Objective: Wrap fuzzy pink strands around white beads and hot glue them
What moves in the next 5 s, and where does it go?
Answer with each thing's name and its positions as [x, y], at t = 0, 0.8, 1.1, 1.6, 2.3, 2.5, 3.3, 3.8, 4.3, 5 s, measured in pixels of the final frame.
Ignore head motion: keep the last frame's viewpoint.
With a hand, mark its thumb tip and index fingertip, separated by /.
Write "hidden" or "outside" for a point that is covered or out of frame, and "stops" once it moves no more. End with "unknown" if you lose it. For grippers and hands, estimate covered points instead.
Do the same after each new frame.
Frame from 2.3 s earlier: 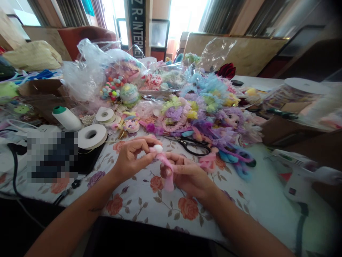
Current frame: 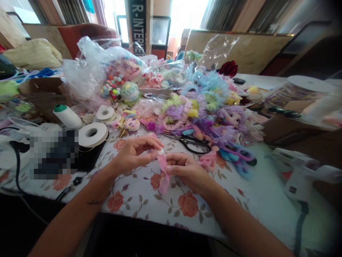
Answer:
left hand: [157, 153]/[162, 151] [158, 151]/[160, 144] [158, 152]/[160, 146] [158, 153]/[162, 148] [156, 154]/[164, 151] [157, 154]/[166, 152] [158, 154]/[166, 146] [158, 155]/[160, 147] [159, 155]/[160, 148] [159, 155]/[163, 149]

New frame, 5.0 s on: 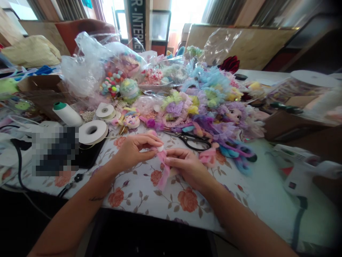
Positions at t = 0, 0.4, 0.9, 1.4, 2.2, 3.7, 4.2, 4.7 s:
fuzzy pink strand with white bead: [164, 160] [166, 163] [166, 163] [167, 163] [167, 164] [163, 154] [154, 171] [155, 171]
white hot glue gun: [305, 165] [305, 165] [305, 165] [305, 165] [305, 165] [305, 165] [305, 165] [325, 173]
left hand: [158, 152]/[163, 146] [159, 151]/[165, 149] [160, 150]/[167, 147] [161, 151]/[163, 144] [161, 150]/[164, 144] [153, 139]/[153, 132] [155, 142]/[156, 135] [155, 143]/[156, 136]
right hand: [163, 160]/[160, 155] [164, 158]/[162, 156] [165, 158]/[162, 155] [165, 157]/[164, 157] [165, 157]/[163, 155] [164, 160]/[160, 148] unknown

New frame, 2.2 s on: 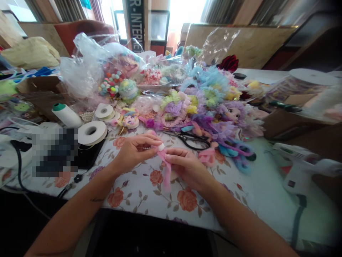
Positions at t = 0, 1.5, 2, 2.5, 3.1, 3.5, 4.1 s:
fuzzy pink strand with white bead: [166, 163] [162, 154] [153, 170] [154, 171] [153, 165] stops
white hot glue gun: [304, 163] [304, 163] [304, 163] [322, 170] [191, 172] [188, 171] [186, 171]
left hand: [160, 150]/[163, 144] [152, 139]/[151, 132] [154, 142]/[155, 135] [154, 143]/[155, 136] [153, 144]/[155, 137] [154, 145]/[156, 138] [153, 143]/[154, 135]
right hand: [164, 156]/[162, 155] [163, 160]/[159, 148] unknown

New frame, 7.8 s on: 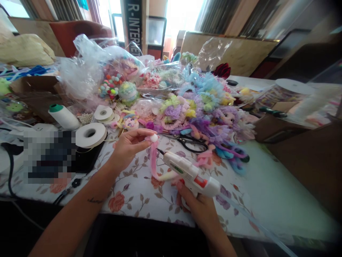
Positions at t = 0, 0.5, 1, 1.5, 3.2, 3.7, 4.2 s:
fuzzy pink strand with white bead: [153, 166] [155, 167] [155, 168] [156, 167] [159, 158] [155, 155] [161, 155]
white hot glue gun: [190, 174] [193, 175] [191, 174] [190, 174] [294, 164] [297, 168] [297, 168]
right hand: [177, 180]/[175, 190] [177, 179]/[175, 188] [177, 179]/[175, 190] [176, 178]/[175, 192] [277, 167]/[280, 180] [175, 155]/[176, 147] [161, 158]/[164, 150]

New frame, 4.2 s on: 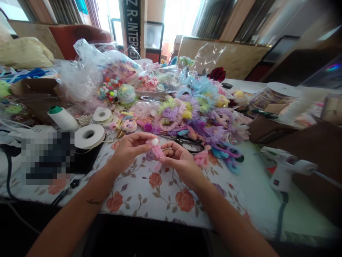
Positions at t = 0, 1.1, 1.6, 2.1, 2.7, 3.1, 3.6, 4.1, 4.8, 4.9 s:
left hand: [153, 145]/[154, 138] [154, 148]/[155, 142] [154, 150]/[157, 144] [155, 150]/[159, 146] [155, 151]/[161, 147] [155, 148]/[160, 144] [155, 149]/[161, 144] [156, 148]/[162, 144] [156, 149]/[165, 147] [156, 150]/[166, 147]

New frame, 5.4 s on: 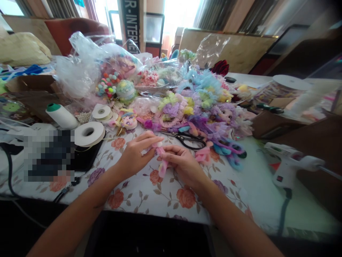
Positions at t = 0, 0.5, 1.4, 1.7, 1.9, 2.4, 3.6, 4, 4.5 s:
fuzzy pink strand with white bead: [161, 155] [161, 153] [159, 154] [160, 154] [161, 155] [162, 154] [165, 163] [162, 161] [161, 157]
left hand: [156, 147]/[165, 140] [157, 148]/[163, 142] [157, 145]/[157, 140] [158, 146]/[160, 141] [158, 146]/[163, 142] [157, 146]/[165, 142] [158, 149]/[169, 147] [160, 147]/[162, 144] [159, 145]/[159, 142]

